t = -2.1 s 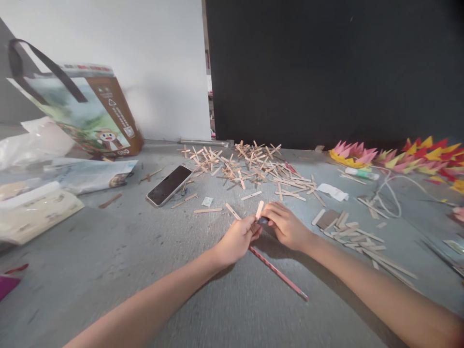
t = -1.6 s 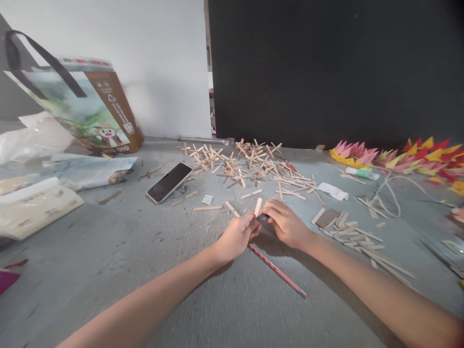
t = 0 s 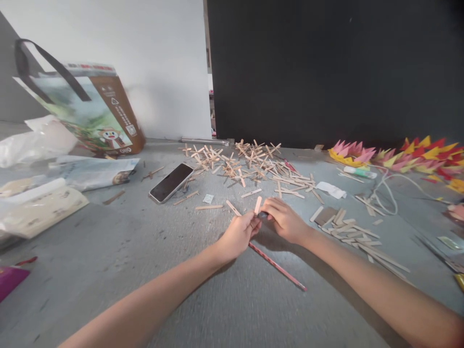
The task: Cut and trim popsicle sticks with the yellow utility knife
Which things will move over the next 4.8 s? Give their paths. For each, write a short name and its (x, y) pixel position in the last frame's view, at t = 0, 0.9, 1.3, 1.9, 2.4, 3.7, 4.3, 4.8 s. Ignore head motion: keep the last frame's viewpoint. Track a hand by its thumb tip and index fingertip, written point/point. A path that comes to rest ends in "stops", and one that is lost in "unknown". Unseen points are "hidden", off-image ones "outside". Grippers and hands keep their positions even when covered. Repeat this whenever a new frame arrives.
wooden popsicle stick: (257, 208) (260, 208) (256, 209) (256, 207) (258, 206) (253, 204) stops
left hand: (262, 220)/(253, 230) (260, 223)/(255, 231) (259, 220)/(255, 231) (258, 218)/(254, 230) (260, 215)/(255, 229) (256, 212)/(251, 226) (251, 209)/(256, 217) (254, 210)/(255, 221)
right hand: (268, 215)/(261, 219) (267, 216)/(263, 220) (267, 216)/(260, 220) (266, 215)/(260, 219) (265, 215)/(260, 218) (261, 211)/(259, 208) (268, 210)/(262, 208) (265, 211)/(256, 209)

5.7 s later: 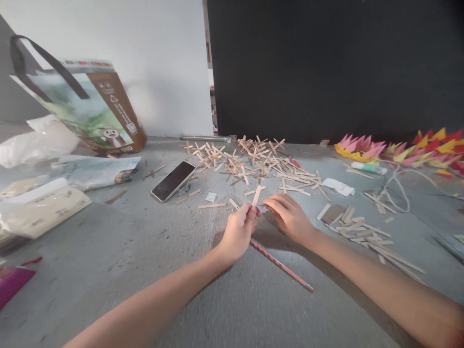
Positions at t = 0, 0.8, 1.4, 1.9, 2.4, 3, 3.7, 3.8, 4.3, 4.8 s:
wooden popsicle stick: (256, 198) (256, 199) (254, 199) (258, 199) (267, 206) (270, 207) stops
yellow and black utility knife: (267, 210) (267, 209) (268, 206) (265, 212) (270, 212) (273, 214) stops
left hand: (256, 207)/(258, 219) (256, 208)/(259, 218) (255, 208)/(257, 217) (258, 209)/(257, 221) (263, 213)/(264, 227) (264, 215)/(264, 228) stops
right hand: (271, 209)/(262, 207) (272, 208)/(261, 205) (270, 208)/(260, 196) (270, 217)/(259, 207) (273, 212)/(265, 216) (277, 215)/(265, 218) (280, 219)/(267, 220) (280, 219)/(266, 220) (276, 216)/(267, 222) (277, 216)/(268, 220)

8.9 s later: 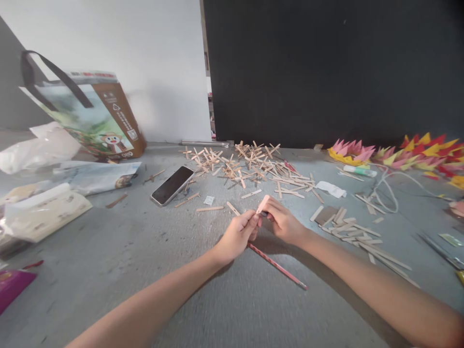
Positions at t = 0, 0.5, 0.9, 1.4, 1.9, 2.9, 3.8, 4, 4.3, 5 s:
wooden popsicle stick: (261, 207) (261, 207) (259, 209) (261, 212) (263, 213) (261, 212) (258, 208) (253, 204) (251, 202) (248, 201)
yellow and black utility knife: (265, 215) (264, 214) (264, 217) (267, 218) (268, 219) (265, 220) (265, 215) (272, 209) (265, 209) (258, 212)
left hand: (258, 215)/(257, 227) (260, 215)/(258, 228) (262, 223)/(260, 234) (260, 230)/(257, 238) (259, 230)/(257, 241) (257, 232)/(257, 239) (261, 225)/(255, 235) (259, 214)/(255, 229) (258, 211)/(254, 225) (253, 212)/(255, 222)

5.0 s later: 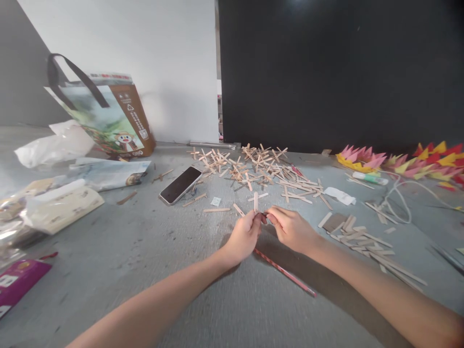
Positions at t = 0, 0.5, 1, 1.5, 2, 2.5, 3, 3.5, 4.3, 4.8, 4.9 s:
wooden popsicle stick: (256, 204) (259, 205) (264, 208) (260, 205) (257, 202) (258, 201) (259, 202) (264, 206) (262, 205) (265, 207) (266, 207)
yellow and black utility knife: (266, 216) (269, 220) (295, 248) (298, 251) (276, 215) (269, 212) stops
left hand: (261, 215)/(263, 225) (259, 218)/(265, 226) (261, 222)/(266, 225) (261, 221)/(263, 212) (261, 209)/(253, 215) (259, 212)/(258, 211) (260, 210)/(256, 213) (262, 210)/(258, 215) stops
right hand: (270, 216)/(269, 224) (271, 218)/(275, 229) (272, 221)/(276, 235) (269, 218)/(270, 234) (271, 208)/(263, 209) (271, 216)/(262, 209) (271, 218)/(261, 212) stops

